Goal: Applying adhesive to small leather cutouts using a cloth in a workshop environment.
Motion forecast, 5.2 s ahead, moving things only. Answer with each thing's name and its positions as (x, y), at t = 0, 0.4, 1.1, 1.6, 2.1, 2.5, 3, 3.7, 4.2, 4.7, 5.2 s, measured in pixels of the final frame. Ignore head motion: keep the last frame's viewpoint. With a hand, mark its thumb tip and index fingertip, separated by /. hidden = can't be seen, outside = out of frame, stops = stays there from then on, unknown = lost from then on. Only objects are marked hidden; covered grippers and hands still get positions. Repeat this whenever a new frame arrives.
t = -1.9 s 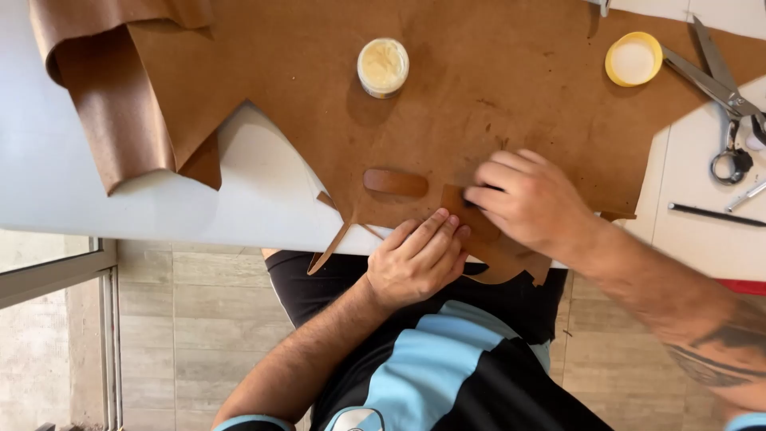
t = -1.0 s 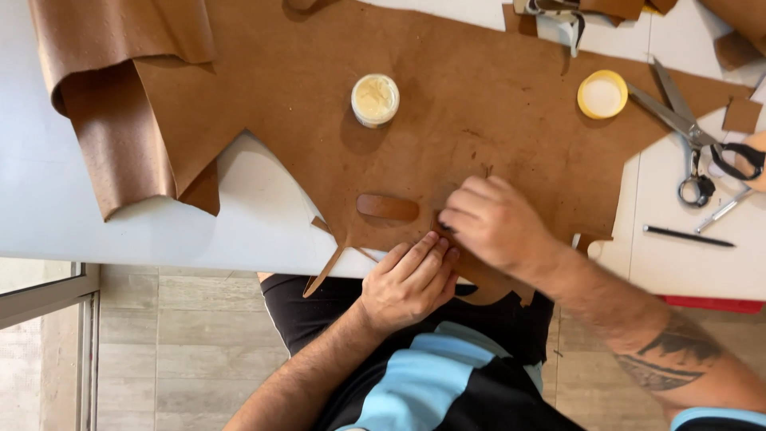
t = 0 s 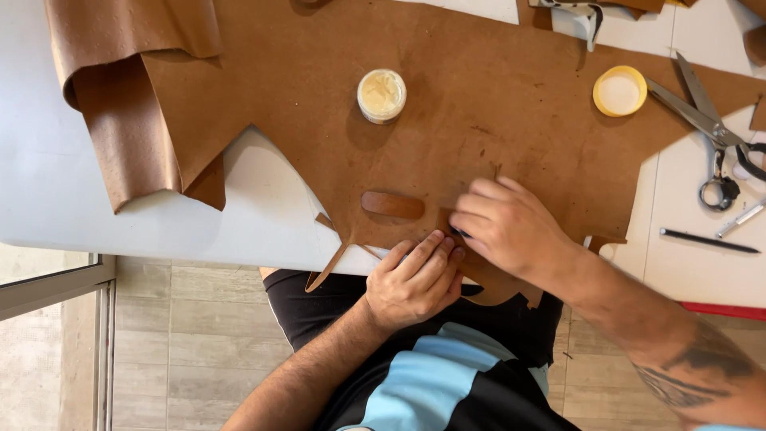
dark cloth: (458, 230) (454, 221) (458, 218) (450, 236) (444, 243) (486, 235) (507, 226) (477, 246) (461, 257) (469, 251) (441, 241)
rectangular brown leather cutout: (452, 221) (458, 235) (461, 235) (464, 250) (465, 239) (466, 230) (471, 231) (465, 226) (461, 226) (467, 230) (462, 239)
left hand: (467, 274)/(459, 256) (467, 271)/(459, 257) (455, 294)/(450, 279) (455, 295)/(450, 281) (456, 294)/(450, 283) (460, 290)/(458, 268) (470, 292)/(458, 260) (471, 290)/(461, 258) (466, 297)/(453, 269) (469, 307)/(442, 263) (476, 305)/(444, 267)
right hand: (456, 230)/(460, 224) (451, 220)/(454, 213) (449, 221)/(456, 209) (450, 240)/(453, 225) (433, 247)/(442, 234) (478, 238)/(482, 230) (491, 223)/(499, 217) (472, 248)/(479, 244) (455, 252)/(460, 251) (461, 247)/(477, 247) (435, 245)/(447, 243)

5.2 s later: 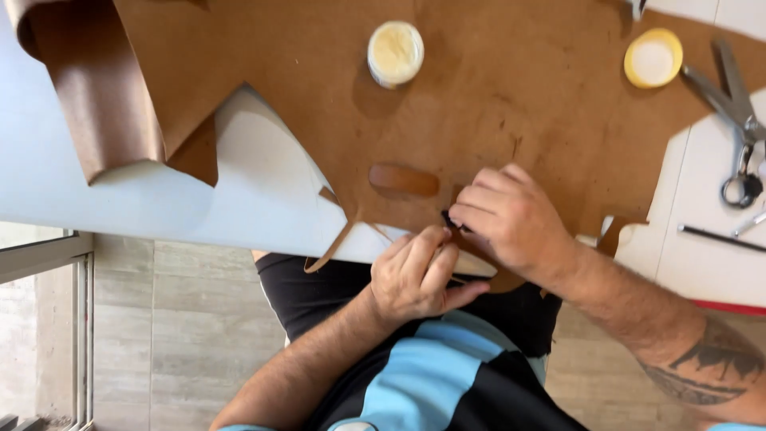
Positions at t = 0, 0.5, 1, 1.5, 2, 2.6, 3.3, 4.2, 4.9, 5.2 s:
dark cloth: (451, 220) (622, 197) (600, 259) (497, 314) (523, 282) (534, 315) (598, 293) (543, 239) (509, 221) (561, 217)
rectangular brown leather cutout: (469, 219) (478, 212) (480, 216) (480, 216) (480, 216) (480, 216) (484, 215) (510, 190) (507, 187) (508, 193)
left hand: (489, 290)/(455, 248) (486, 278)/(456, 249) (540, 297)/(528, 271) (453, 291)/(455, 270) (504, 305)/(507, 283) (516, 347)/(520, 302) (485, 233)/(511, 192) (516, 261)/(519, 230) (514, 258)/(512, 233) (516, 261)/(513, 235)
right hand: (447, 224)/(457, 223) (591, 189)/(606, 174) (632, 255)/(624, 235) (542, 309)/(547, 302) (540, 300)/(542, 275) (561, 305)/(541, 292) (606, 279)/(613, 269) (532, 195)/(534, 189) (513, 221)/(521, 223) (536, 183)/(550, 183)

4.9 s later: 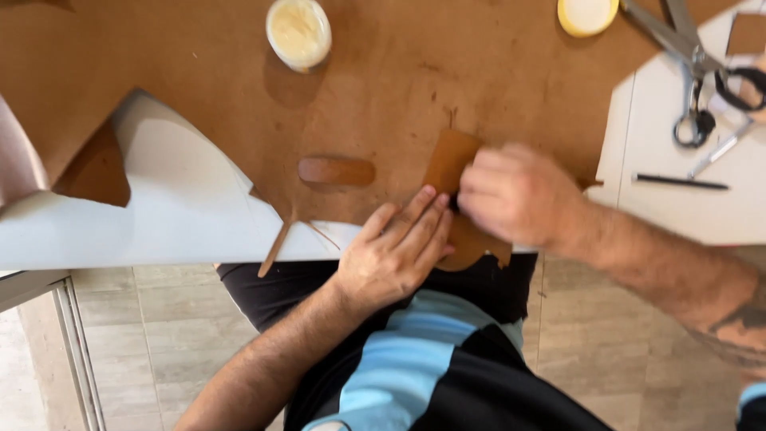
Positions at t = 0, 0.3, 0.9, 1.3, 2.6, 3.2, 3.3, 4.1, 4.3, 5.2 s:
dark cloth: (456, 201) (508, 191) (454, 174) (448, 143) (418, 183) (435, 163) (441, 135) (439, 127) (467, 143) (490, 195)
rectangular brown leather cutout: (454, 164) (456, 171) (454, 168) (455, 180) (435, 175) (445, 172) (448, 171) (451, 171) (450, 166) (457, 161)
left hand: (455, 243)/(453, 216) (458, 246)/(454, 218) (451, 242)/(450, 214) (448, 245)/(448, 218) (450, 243)/(445, 222) (450, 245)/(447, 216) (448, 241)/(443, 213) (453, 240)/(451, 213) (454, 239)/(450, 211) (466, 260)/(446, 193)
right hand: (458, 202)/(470, 202) (479, 158)/(495, 156) (461, 161)/(481, 165) (451, 154)/(469, 157) (419, 185)/(441, 191) (437, 175)/(448, 180) (444, 144)/(452, 147) (448, 139)/(457, 143) (470, 148)/(479, 151) (444, 208)/(458, 207)

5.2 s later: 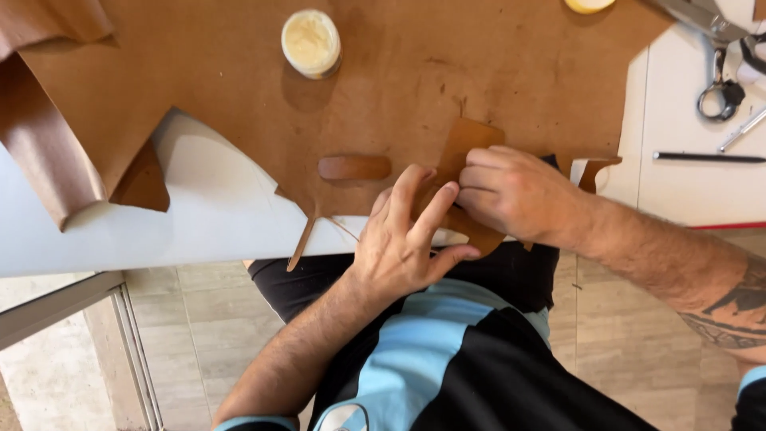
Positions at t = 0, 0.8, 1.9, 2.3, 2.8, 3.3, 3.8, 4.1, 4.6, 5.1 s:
dark cloth: (503, 182) (451, 187) (457, 133) (461, 137) (517, 113) (473, 133) (507, 129) (521, 117) (504, 138) (507, 151)
rectangular brown leather cutout: (469, 151) (459, 142) (470, 167) (475, 163) (475, 154) (478, 156) (475, 162) (470, 155) (485, 150) (478, 150)
left hand: (480, 246)/(455, 181) (477, 234)/(445, 193) (481, 240)/(448, 199) (481, 237)/(449, 192) (483, 234)/(449, 199) (487, 238)/(452, 197) (487, 235)/(454, 192) (480, 229)/(451, 184) (486, 234)/(459, 187) (480, 233)/(452, 188)
right hand: (457, 197)/(472, 196) (447, 179)/(456, 181) (450, 133)/(463, 117) (454, 122)/(462, 127) (486, 104)/(500, 96) (461, 125)/(470, 118) (452, 133)/(465, 148) (458, 129)/(478, 136) (491, 129)/(509, 132) (503, 139)/(511, 148)

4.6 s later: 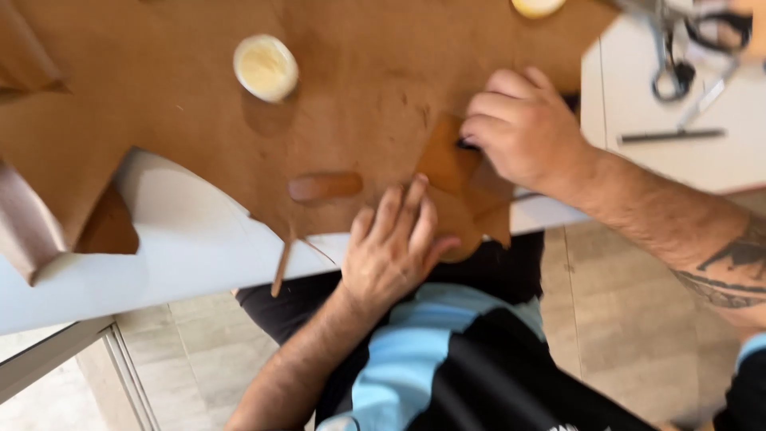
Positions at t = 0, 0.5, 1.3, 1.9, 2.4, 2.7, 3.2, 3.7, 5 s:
dark cloth: (469, 142) (474, 155) (496, 164) (486, 160) (478, 156) (493, 142) (444, 135) (537, 145) (616, 153)
rectangular brown leather cutout: (450, 158) (440, 160) (439, 155) (433, 157) (449, 154) (443, 160) (447, 160) (447, 156) (433, 129)
left hand: (460, 240)/(429, 196) (455, 239)/(423, 198) (457, 233)/(412, 186) (455, 232)/(406, 181) (454, 235)/(421, 183) (453, 235)/(419, 174) (451, 236)/(418, 173) (452, 242)/(424, 180) (386, 169)/(403, 129)
right hand: (455, 135)/(473, 136) (468, 144)/(478, 150) (438, 182)/(456, 177) (420, 171)/(441, 169) (462, 150)/(475, 149) (433, 134)/(445, 133) (436, 118)/(442, 125) (520, 127)/(518, 122) (642, 169)/(711, 128)

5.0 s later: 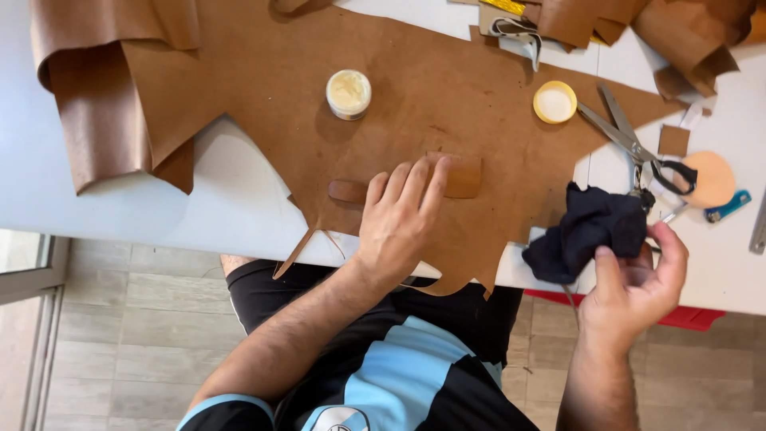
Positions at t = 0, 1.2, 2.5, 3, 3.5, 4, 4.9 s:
dark cloth: (589, 232) (496, 272) (508, 235) (487, 222) (454, 233) (564, 233) (476, 231)
narrow rounded leather strip: (356, 192) (356, 192) (468, 225) (462, 227) (470, 219) (470, 223) (480, 229)
left hand: (419, 185)/(441, 158) (451, 268)/(442, 269) (457, 254)/(458, 242) (452, 254)/(450, 245) (451, 252)/(450, 244) (455, 259)/(453, 240) (467, 260)/(477, 254)
right hand: (606, 249)/(657, 228) (543, 261)/(546, 256) (498, 230)/(498, 214) (482, 220)/(493, 224) (451, 237)/(457, 235) (567, 216)/(562, 220) (475, 226)/(479, 225)

